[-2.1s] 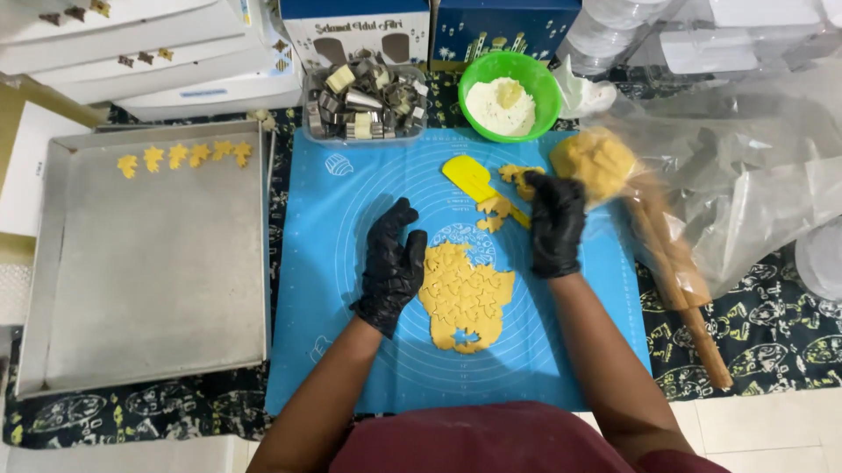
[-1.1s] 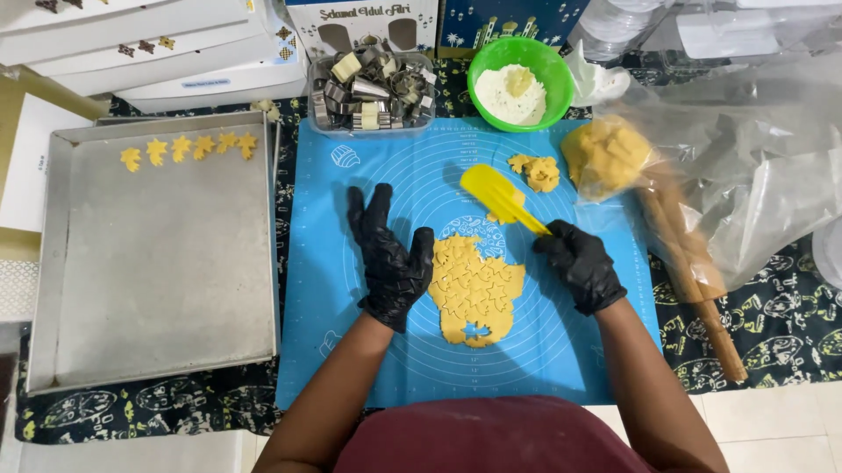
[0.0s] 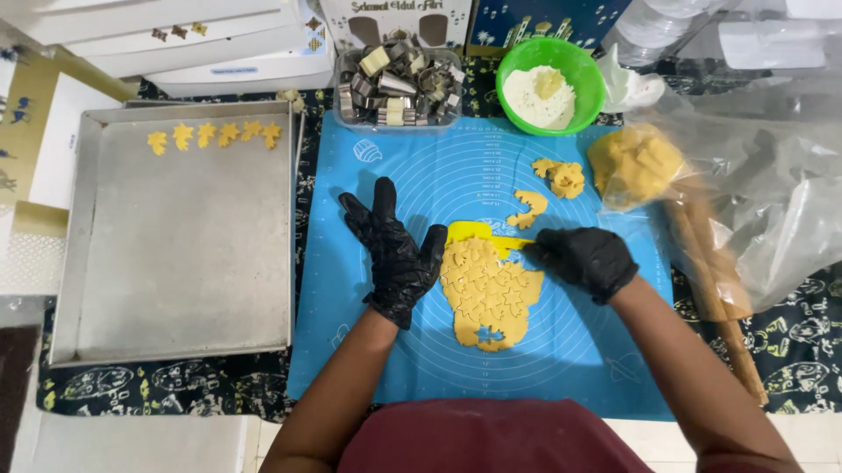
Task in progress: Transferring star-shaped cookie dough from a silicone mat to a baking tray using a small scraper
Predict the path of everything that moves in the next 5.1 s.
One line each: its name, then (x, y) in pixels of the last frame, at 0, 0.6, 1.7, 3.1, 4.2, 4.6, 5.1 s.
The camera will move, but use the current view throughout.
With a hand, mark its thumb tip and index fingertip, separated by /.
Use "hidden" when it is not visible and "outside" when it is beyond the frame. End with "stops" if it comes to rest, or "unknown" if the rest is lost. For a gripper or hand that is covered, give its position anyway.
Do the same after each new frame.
yellow plastic scraper: (497, 242) (499, 242) (500, 240) (518, 213) (557, 209) (552, 205) (548, 207)
star-shaped dough cookie: (471, 252) (472, 251) (472, 249) (490, 214) (525, 207) (520, 208) (516, 208)
left hand: (445, 231)/(382, 187) (455, 236)/(389, 184) (449, 221)/(392, 181) (410, 231)/(443, 206) (502, 208)/(487, 173) (492, 202)/(486, 183) (495, 192)/(487, 179)
right hand: (529, 248)/(563, 238) (540, 242)/(543, 223) (549, 241)/(535, 225) (551, 239)/(570, 233) (587, 224)/(618, 228) (583, 224)/(603, 216) (579, 232)/(597, 215)

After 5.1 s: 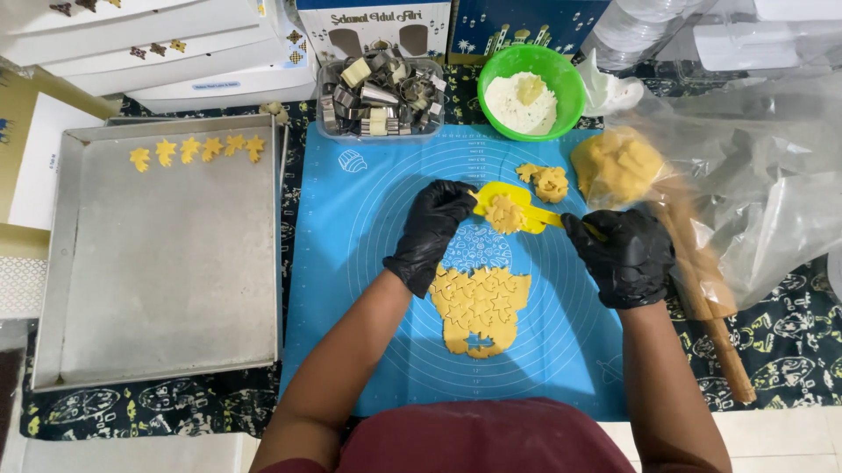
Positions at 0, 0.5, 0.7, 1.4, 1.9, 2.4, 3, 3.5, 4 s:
yellow plastic scraper: (533, 214) (510, 208) (504, 211) (530, 192) stops
star-shaped dough cookie: (504, 214) (482, 206) (479, 210) (473, 219) (481, 231) (479, 241) (476, 224) (481, 223) (485, 227)
curved dough trimming: hidden hidden hidden (468, 228) (478, 240) (476, 251) (475, 239) (478, 240) (471, 242)
left hand: (482, 198)/(474, 186) (448, 179)/(478, 186) (440, 188)/(475, 183) (450, 192)/(473, 195) (492, 240)/(489, 209) (488, 227)/(479, 216) (481, 225)/(469, 204) (464, 224)/(450, 193) (474, 222)/(450, 176)
right hand: (568, 236)/(585, 219) (546, 234)/(558, 226) (545, 237)/(553, 227) (575, 207)/(586, 185) (516, 211)/(496, 191) (486, 238)/(491, 214) (482, 231)/(484, 216) (496, 230)/(494, 214) (497, 235)/(490, 215)

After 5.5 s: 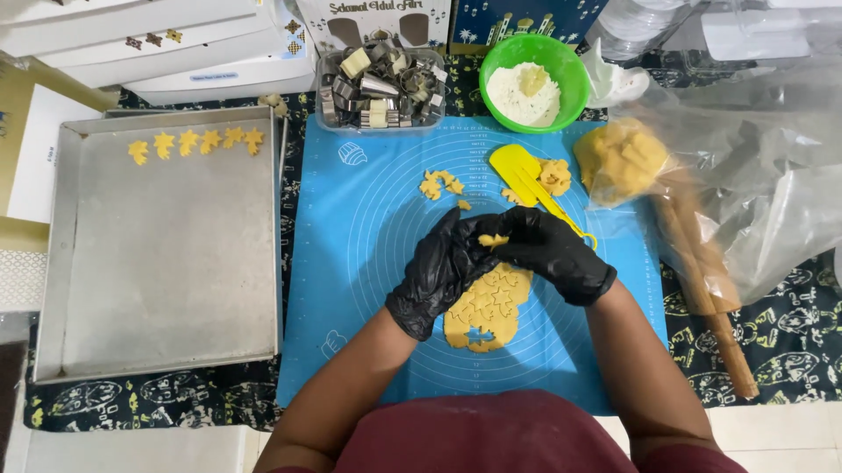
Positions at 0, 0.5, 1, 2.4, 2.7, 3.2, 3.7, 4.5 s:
star-shaped dough cookie: (492, 240) (471, 242) hidden hidden (476, 237) (477, 231) (392, 200) (103, 148)
left hand: (456, 221)/(474, 208) (442, 211)/(478, 209) (469, 221)/(467, 175) (476, 205)/(449, 169) (431, 211)/(457, 193) (435, 213)/(476, 213) (350, 203)/(382, 180) (117, 139)/(95, 142)
right hand: (479, 256)/(485, 227) (515, 218)/(522, 198) (518, 231)/(497, 203) (510, 268)/(492, 231) (504, 241)/(487, 208) (474, 229)/(476, 194) (545, 204)/(540, 169) (542, 219)/(536, 193)

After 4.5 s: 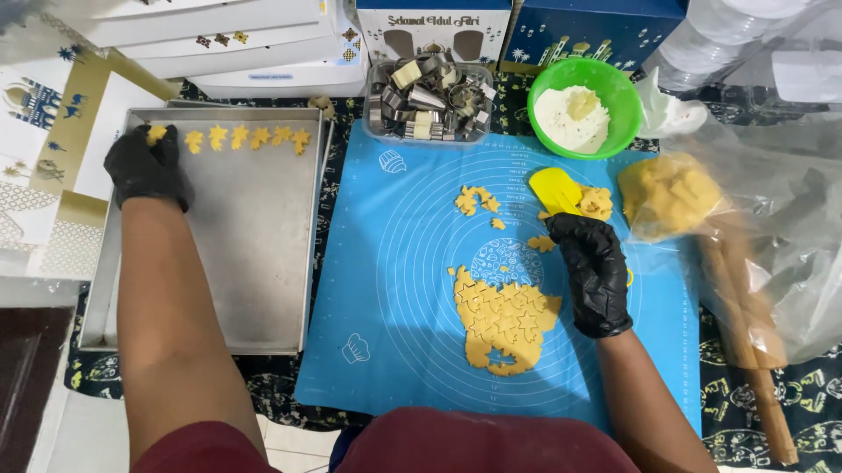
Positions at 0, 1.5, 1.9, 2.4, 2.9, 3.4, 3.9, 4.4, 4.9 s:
star-shaped dough cookie: (157, 134) (168, 129) (168, 129) (168, 126) (168, 124) (175, 124) (180, 129) (177, 139) (177, 139)
left hand: (170, 128)/(150, 128) (170, 148)/(129, 131) (171, 146)/(163, 149) (184, 137)/(177, 140) (163, 133)/(170, 149) (177, 134)/(168, 131) (162, 132)/(159, 124) (375, 207)/(358, 185) (457, 195)/(425, 167)
right hand: (572, 251)/(568, 223) (568, 241)/(568, 220) (573, 243)/(569, 220) (571, 241)/(569, 220) (571, 240)/(570, 220) (577, 240)/(573, 220) (576, 241)/(574, 222) (586, 226)/(590, 235) (589, 251)/(605, 221)

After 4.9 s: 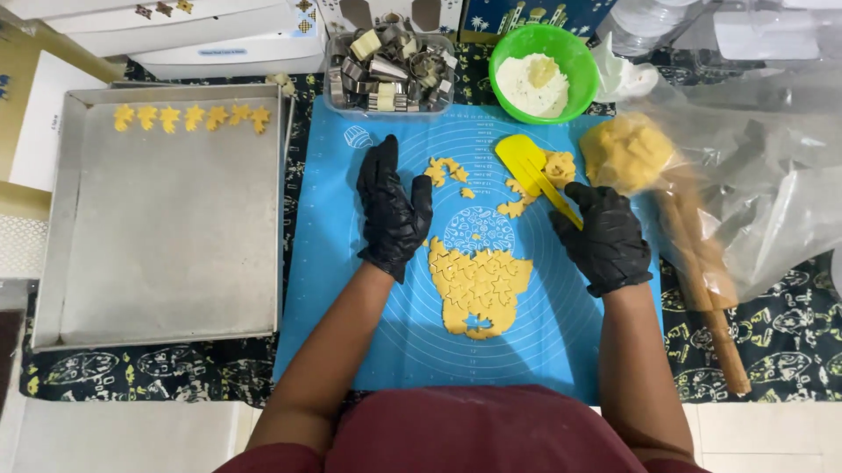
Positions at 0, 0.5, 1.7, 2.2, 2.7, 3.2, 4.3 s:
yellow plastic scraper: (541, 181) (557, 185) (525, 268) (528, 275) (529, 266) (537, 266) (524, 219)
star-shaped dough cookie: hidden hidden hidden hidden (493, 260) (496, 257) (480, 204)
jagged piece of cut dough: hidden hidden (513, 273) (520, 274) (519, 269) (526, 269) (511, 216)
left hand: (426, 164)/(391, 136) (449, 184)/(396, 142) (483, 228)/(461, 156) (475, 209)/(448, 150) (476, 226)/(449, 152) (475, 216)/(445, 150) (483, 239)/(470, 200)
right hand: (557, 212)/(570, 183) (568, 219)/(574, 205) (546, 304)/(555, 288) (556, 282)/(556, 276) (559, 269)/(553, 280) (561, 275)/(558, 278) (542, 256)/(555, 232)

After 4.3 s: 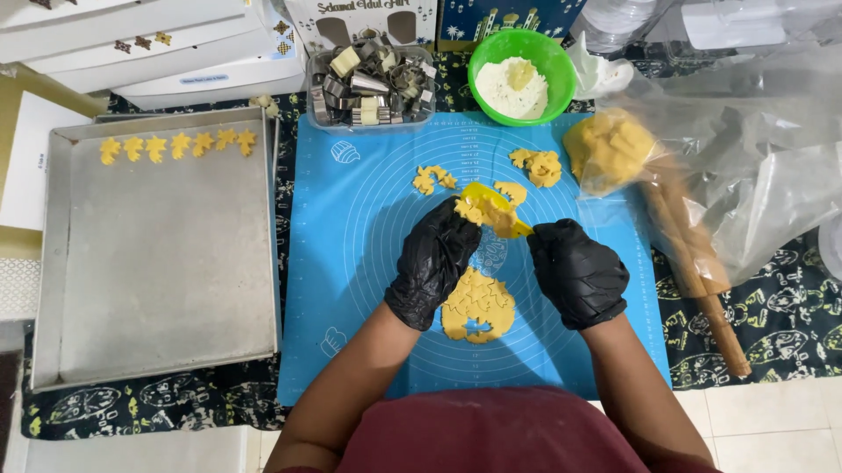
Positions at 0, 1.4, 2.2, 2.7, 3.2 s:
star-shaped dough cookie: (468, 210) (311, 209) (83, 150) (89, 149) (90, 153)
left hand: (474, 244)/(459, 206) (309, 205)/(310, 183) (76, 153)/(62, 134) (66, 148)/(64, 141) outside
right hand: (534, 256)/(545, 232) (535, 236)/(528, 225) stops

